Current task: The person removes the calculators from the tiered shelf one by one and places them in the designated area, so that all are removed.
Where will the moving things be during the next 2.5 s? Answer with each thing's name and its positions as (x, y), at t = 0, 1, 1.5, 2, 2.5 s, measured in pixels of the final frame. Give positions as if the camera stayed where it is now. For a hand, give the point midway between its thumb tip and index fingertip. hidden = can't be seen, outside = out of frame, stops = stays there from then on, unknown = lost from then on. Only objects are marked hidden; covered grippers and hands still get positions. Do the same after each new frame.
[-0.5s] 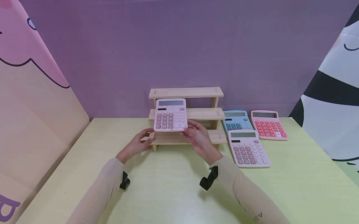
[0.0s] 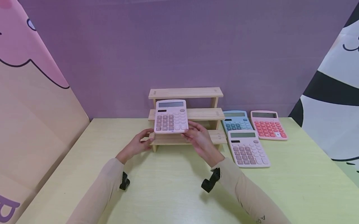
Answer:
pale pink calculator: (171, 116) (179, 118) (188, 120) (198, 122) (211, 122)
right hand: (193, 125) (201, 127) (210, 129) (220, 130) (234, 131)

